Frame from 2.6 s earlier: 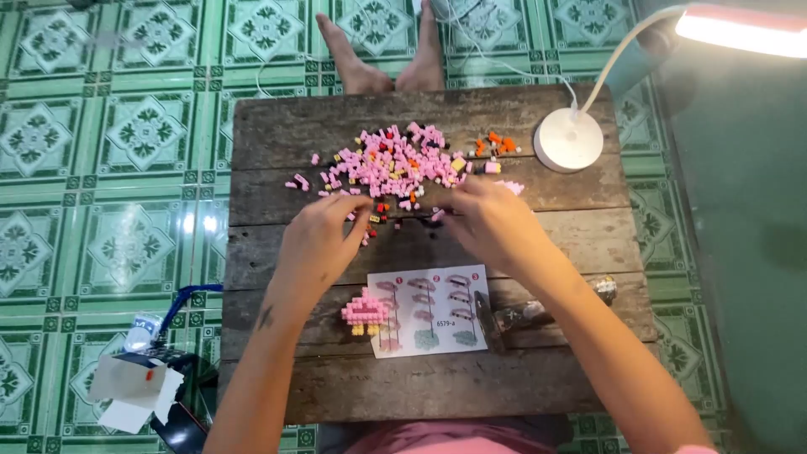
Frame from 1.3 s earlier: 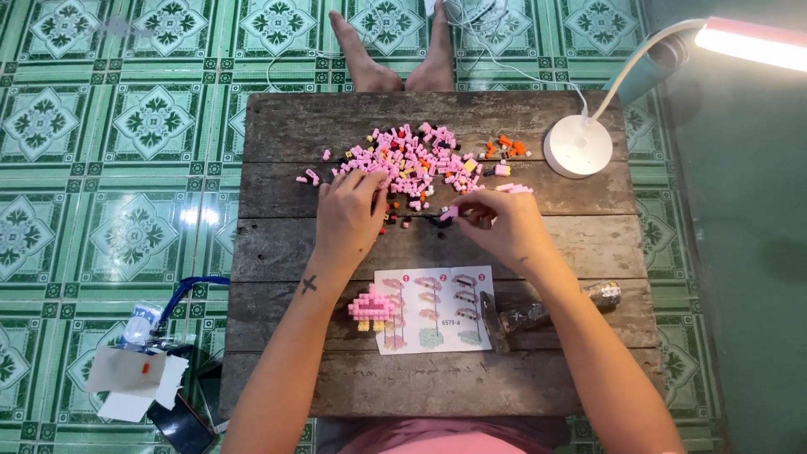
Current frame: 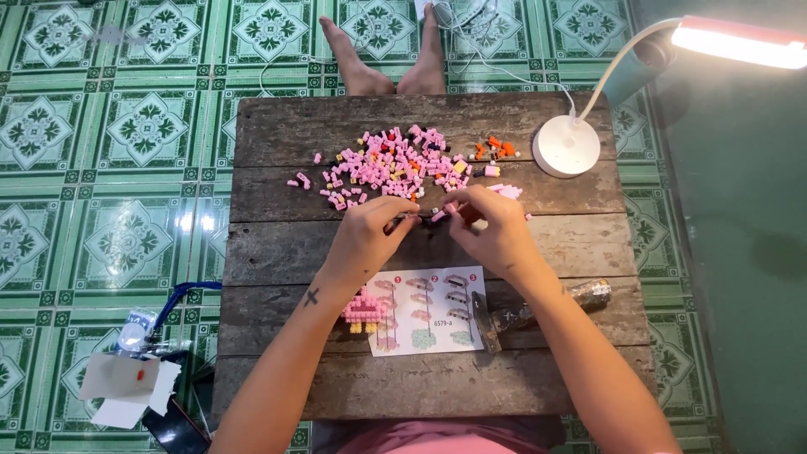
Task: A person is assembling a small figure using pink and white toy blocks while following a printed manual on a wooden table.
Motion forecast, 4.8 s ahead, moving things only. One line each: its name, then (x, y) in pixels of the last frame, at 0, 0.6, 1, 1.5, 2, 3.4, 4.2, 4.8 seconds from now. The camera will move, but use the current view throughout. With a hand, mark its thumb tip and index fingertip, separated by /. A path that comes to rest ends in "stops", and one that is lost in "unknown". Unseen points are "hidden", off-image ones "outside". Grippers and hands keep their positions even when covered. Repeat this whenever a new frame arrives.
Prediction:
flat pink block assembly: (440, 214) (430, 216) (431, 218) (429, 219) (430, 222) (400, 294) (399, 311) (399, 324)
left hand: (413, 217)/(420, 208) (425, 221)/(425, 205) (425, 226)/(426, 212) (425, 226)/(428, 214) (427, 227)/(430, 214) (405, 322)/(406, 296) (397, 337)/(397, 326) (398, 336)/(398, 328)
right hand: (454, 216)/(444, 202) (440, 222)/(432, 207) (439, 224)/(431, 209) (437, 224)/(430, 209) (435, 227)/(429, 215) (423, 230)/(420, 216) (442, 339)/(433, 329) (440, 336)/(430, 326)

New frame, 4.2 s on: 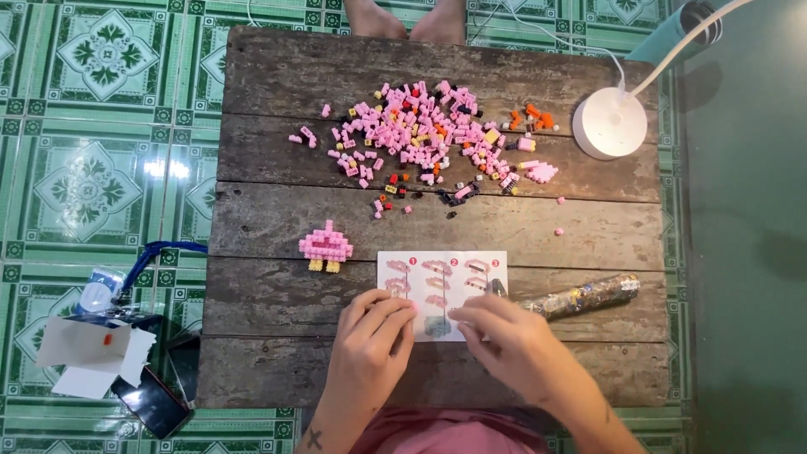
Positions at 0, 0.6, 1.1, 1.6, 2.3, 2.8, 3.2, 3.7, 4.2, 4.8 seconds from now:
flat pink block assembly: (416, 294) (414, 308) (416, 310) (416, 311) (421, 311) (421, 308) (420, 310) (419, 310) (416, 306) hidden
right hand: (463, 328)/(454, 316) (461, 325)/(451, 312) (461, 318)/(445, 310) (422, 351)/(420, 333) (438, 327)/(433, 322) (432, 317)/(425, 315) (432, 319)/(423, 317) (429, 319)/(421, 315) (433, 324)/(423, 313) (406, 158)/(410, 151)

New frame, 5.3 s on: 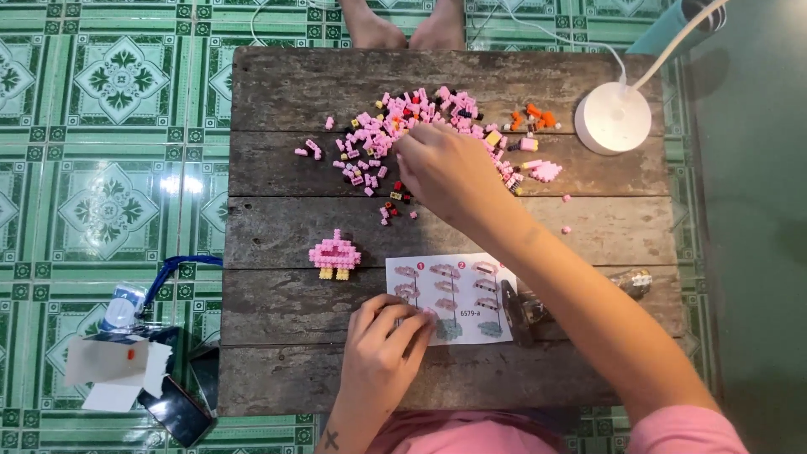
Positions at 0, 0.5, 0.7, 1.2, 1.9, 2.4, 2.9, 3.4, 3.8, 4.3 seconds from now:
right hand: (407, 153)/(413, 161) (476, 334)/(469, 321) (476, 346)/(478, 334) (454, 334)/(448, 326) (447, 322)/(443, 316) (439, 318)/(438, 309) (439, 318)/(435, 310) (439, 317)/(435, 312) (434, 325)/(433, 311) (445, 181)/(454, 185)

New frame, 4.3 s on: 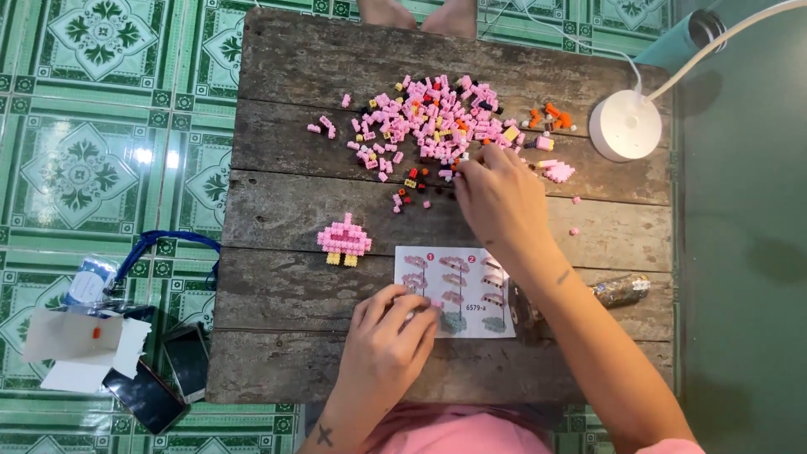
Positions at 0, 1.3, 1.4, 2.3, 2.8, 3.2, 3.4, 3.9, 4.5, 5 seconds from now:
hammer with worn handle: (580, 300) (580, 300) (580, 300) (580, 300) (580, 300) (580, 300) (580, 300) (588, 284) stops
left hand: (433, 321)/(432, 316) (431, 316)/(431, 305) (429, 316)/(431, 305) (433, 320)/(433, 309) (431, 320)/(435, 311) (428, 321)/(443, 302) (426, 319)/(441, 306) (434, 321)/(436, 309) (434, 322)/(435, 318) (433, 322)/(435, 318)
right hand: (459, 174)/(467, 179) (446, 311)/(446, 310) (446, 311)/(448, 311) (443, 275)/(438, 280) (403, 171)/(408, 163) (495, 335)/(487, 332) (487, 342)/(484, 339) (485, 329)/(485, 322) (462, 316)/(459, 314) (461, 314)/(457, 313)

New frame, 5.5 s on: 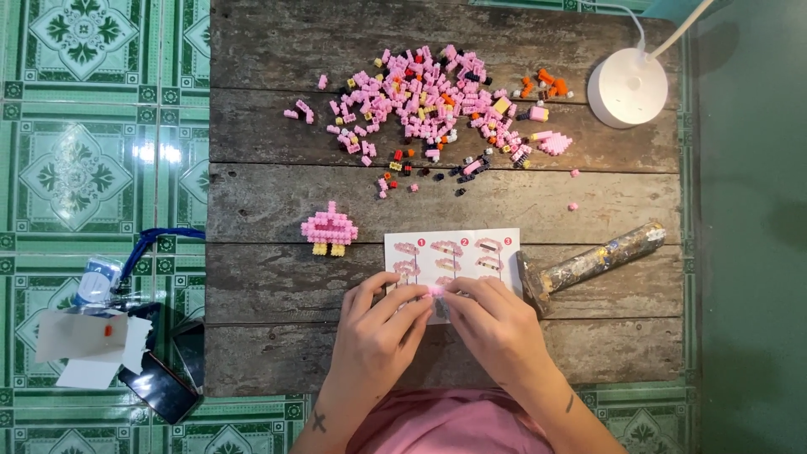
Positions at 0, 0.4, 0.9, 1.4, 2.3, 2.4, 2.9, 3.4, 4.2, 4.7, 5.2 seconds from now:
small pink block cluster: hidden hidden hidden hidden (475, 162) (475, 163) (476, 165) (478, 165) (476, 167) (481, 169) (455, 157)
tiny pink brick: hidden hidden hidden hidden (457, 225) (457, 225) (457, 225) (457, 225) (457, 225) (457, 225) (469, 198)
left hand: (427, 309)/(427, 304) (431, 307)/(424, 297) (346, 128)/(346, 111) (355, 111)/(355, 108) (461, 163)/(473, 146) (465, 169)/(472, 149) (473, 178)/(477, 157) (474, 180)/(479, 158) (473, 179)/(476, 158) (475, 183)/(485, 164) (450, 155)/(463, 142)
right hand: (452, 298)/(447, 295) (447, 298)/(450, 293) (382, 105)/(383, 103) (411, 145)/(410, 131) (484, 175)/(480, 158) (484, 175)/(482, 156) (481, 175)/(478, 158) (482, 172)/(480, 159) (480, 172)/(476, 159) (477, 178)/(482, 165) (454, 226)/(447, 215)

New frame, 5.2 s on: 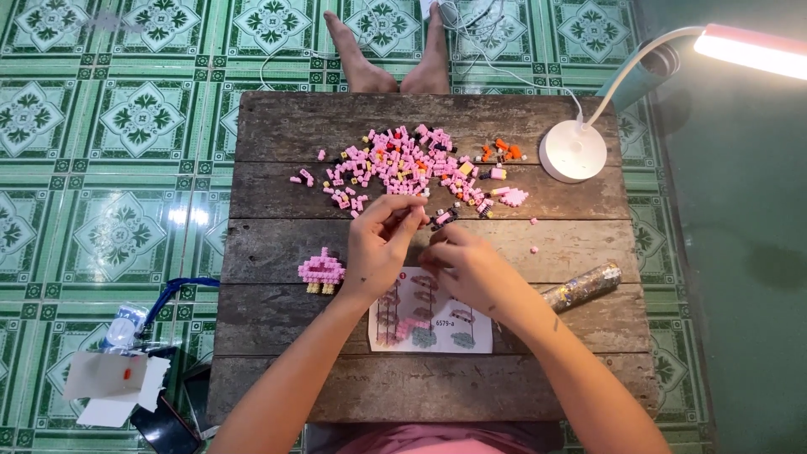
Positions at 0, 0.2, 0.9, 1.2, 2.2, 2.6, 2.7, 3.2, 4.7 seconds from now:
small pink block cluster: (422, 212) (426, 214) (443, 219) (442, 220) (445, 220) (445, 221) (446, 220) (446, 220) hidden
tiny pink brick: (435, 244) (438, 235) (447, 219) (446, 221) (446, 220) (447, 222) (447, 221) (447, 221) hidden
left hand: (418, 210)/(428, 200) (425, 216)/(432, 205) (441, 229)/(442, 211) (441, 229)/(442, 212) (442, 230)/(444, 212) (443, 232)/(446, 214) (442, 230)/(443, 212) (446, 232)/(445, 215) (421, 320)/(424, 314)
right hand: (432, 270)/(425, 261) (438, 241)/(437, 232) (449, 226)/(447, 208) (449, 230)/(446, 210) (447, 227)/(448, 212) (448, 227)/(451, 210) (449, 226)/(449, 209) (448, 225)/(451, 210) (464, 337)/(456, 335)

